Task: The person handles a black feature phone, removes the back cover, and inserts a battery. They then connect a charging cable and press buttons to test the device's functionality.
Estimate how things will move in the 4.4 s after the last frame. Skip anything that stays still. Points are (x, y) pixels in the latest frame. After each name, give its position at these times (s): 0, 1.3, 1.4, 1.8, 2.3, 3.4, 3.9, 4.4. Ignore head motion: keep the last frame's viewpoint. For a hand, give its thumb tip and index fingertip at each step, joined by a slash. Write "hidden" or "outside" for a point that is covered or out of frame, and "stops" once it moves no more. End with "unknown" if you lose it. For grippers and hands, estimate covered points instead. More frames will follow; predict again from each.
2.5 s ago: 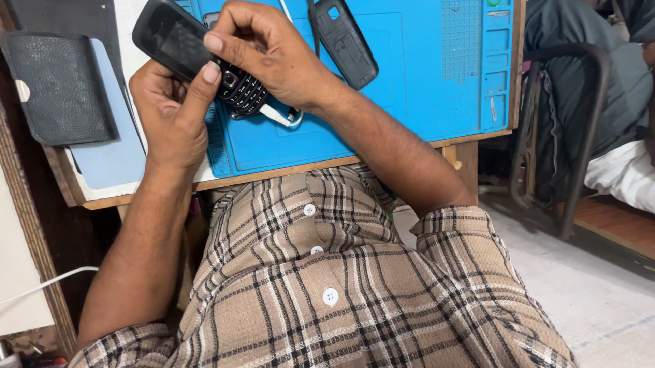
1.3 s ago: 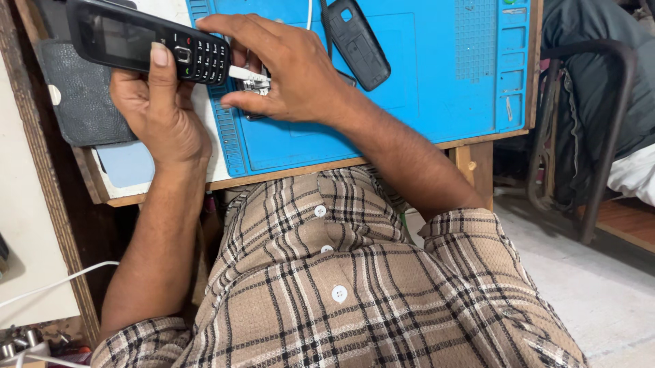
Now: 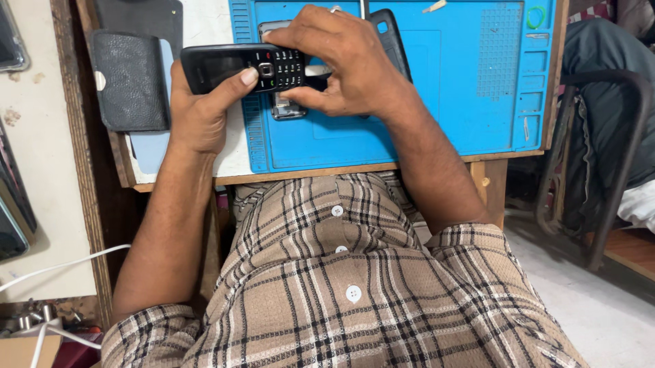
black feature phone: (244, 68) (249, 75) (245, 76) (229, 69) (228, 64) (236, 64) stops
white charging cable: (317, 71) (317, 56) (320, 55) (298, 39) (297, 32) (308, 36) stops
yellow alligator clip on black lead: hidden (322, 93) (322, 93) (322, 93) (361, 76) (498, 29) (509, 27) (509, 27)
left hand: (250, 77)/(248, 63) (240, 74)/(243, 86) (240, 74)/(240, 89) (219, 69)/(225, 85) (216, 64)/(222, 80) (227, 66)/(225, 86) (229, 65)/(229, 83) (229, 66)/(231, 79)
right hand: (286, 97)/(276, 37) (294, 99)/(274, 30) (315, 107)/(304, 17) (349, 84)/(351, 55) (375, 77)/(375, 65) outside (434, 23)/(433, 13) (435, 23)/(429, 15)

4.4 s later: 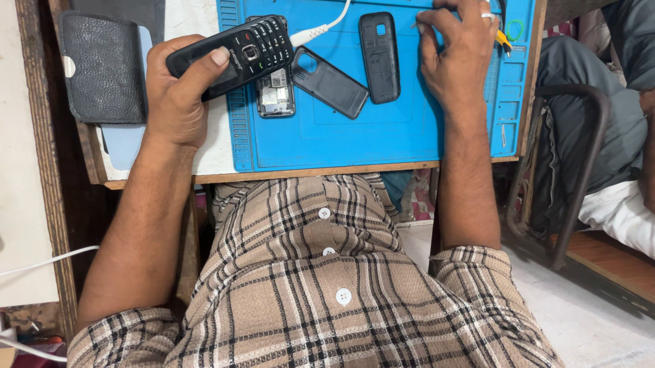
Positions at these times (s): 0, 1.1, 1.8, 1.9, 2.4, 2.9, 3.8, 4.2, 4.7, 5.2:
black rounded back cover with small camera hole: (380, 57) (380, 57) (380, 57) (380, 57) (378, 58) (399, 51) (409, 43) stops
dark back cover with large camera hole: (330, 83) (330, 83) (330, 83) (330, 83) (330, 83) (330, 83) (330, 84) (342, 85) (346, 80) (447, 20)
right hand: (429, 32)/(423, 23) (461, 3)/(456, 4) (401, 36)/(403, 31) (401, 36)/(403, 31) (388, 53)/(401, 36) (416, 32)/(417, 26) (335, 126)/(346, 68) (352, 113)/(356, 67) (360, 113)/(369, 70) (453, 51)/(475, 16)

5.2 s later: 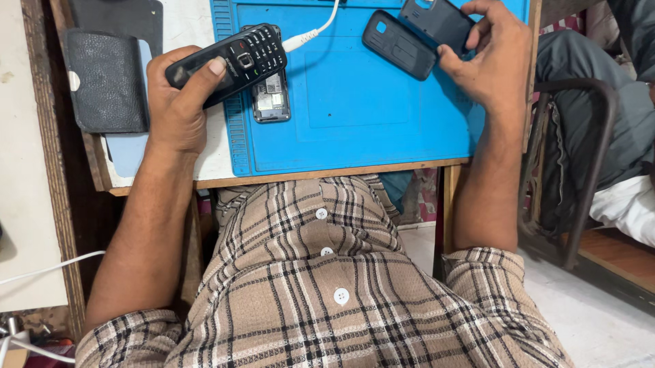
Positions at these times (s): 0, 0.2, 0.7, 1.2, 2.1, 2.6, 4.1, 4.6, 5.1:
dark back cover with large camera hole: (438, 20) (424, 28) (401, 45) (424, 29) (436, 31) stops
right hand: (446, 50)/(466, 15) (438, 57)/(452, 23) (408, 78)/(425, 35) (440, 53)/(445, 12) (325, 126)/(331, 98) (346, 69)/(343, 69) (393, 45)/(384, 41) (360, 63)/(363, 49) (342, 70)/(349, 50)

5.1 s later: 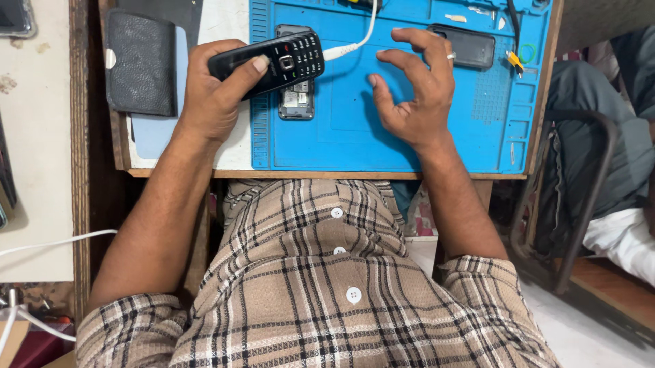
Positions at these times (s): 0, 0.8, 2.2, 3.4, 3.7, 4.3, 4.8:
black feature phone: (266, 64) (269, 68) (270, 79) (279, 74) (282, 77) (297, 91) (308, 92)
white charging cable: (339, 51) (332, 65) (333, 76) (342, 72) (345, 73) outside (390, 2)
left hand: (264, 67)/(256, 86) (265, 67)/(266, 76) (267, 75)/(263, 90) (278, 73)/(270, 86) (282, 77)/(274, 87) (292, 99)/(288, 87) (305, 108)/(301, 97)
right hand: (372, 76)/(381, 58) (323, 76)/(331, 58) (327, 89)/(334, 79) (326, 99)/(328, 51) (317, 103)/(321, 52) (321, 110)/(318, 69) (329, 100)/(327, 84)

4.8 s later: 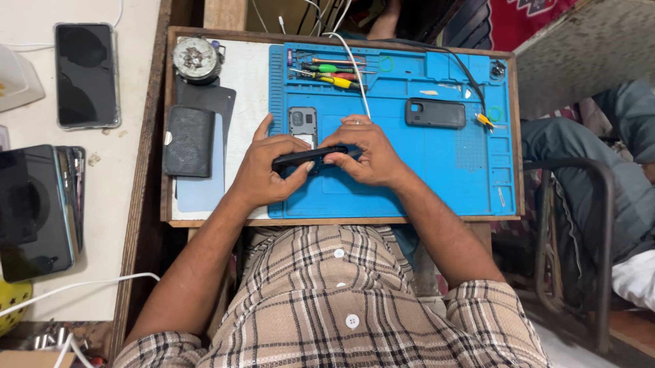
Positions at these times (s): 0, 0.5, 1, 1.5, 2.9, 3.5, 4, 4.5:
black feature phone: (310, 157) (308, 149) (305, 142) (294, 138) (294, 142) (293, 141) (294, 144) (298, 146)
white charging cable: (363, 94) (367, 88) (367, 84) (343, 141) (339, 142) (338, 142) (339, 146) (342, 146)
left hand: (309, 169)/(305, 162) (308, 157)/(302, 137) (304, 149)/(297, 126) (294, 139)/(279, 114) (299, 166)/(290, 133) (298, 162)/(293, 125) (296, 166)/(293, 127) (301, 170)/(297, 128)
right hand: (326, 162)/(324, 151) (325, 149)/(327, 139) (327, 145)/(323, 134) (319, 163)/(322, 118) (313, 163)/(315, 121) (313, 161)/(316, 121) (311, 165)/(314, 126) (317, 167)/(320, 127)

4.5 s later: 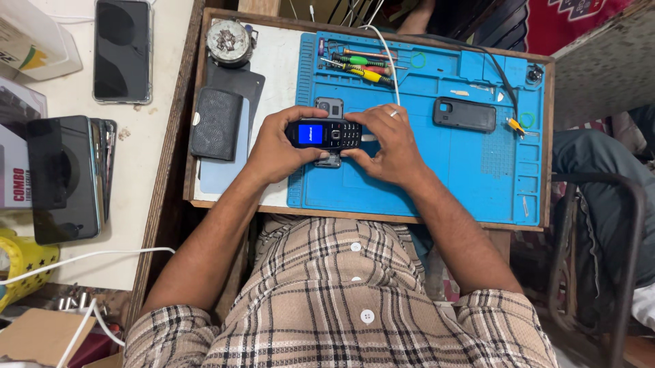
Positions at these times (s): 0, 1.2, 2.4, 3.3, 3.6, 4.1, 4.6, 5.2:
white charging cable: (369, 138) (367, 140) (368, 142) (367, 141) (368, 141) (388, 85) (387, 84) (396, 75)
right hand: (341, 157)/(349, 117) (340, 160)/(346, 119) (340, 161)/(346, 122) (338, 161)/(346, 121) (339, 159)/(346, 121) (337, 159)/(338, 131) (339, 159)/(338, 134) (347, 157)/(343, 129)

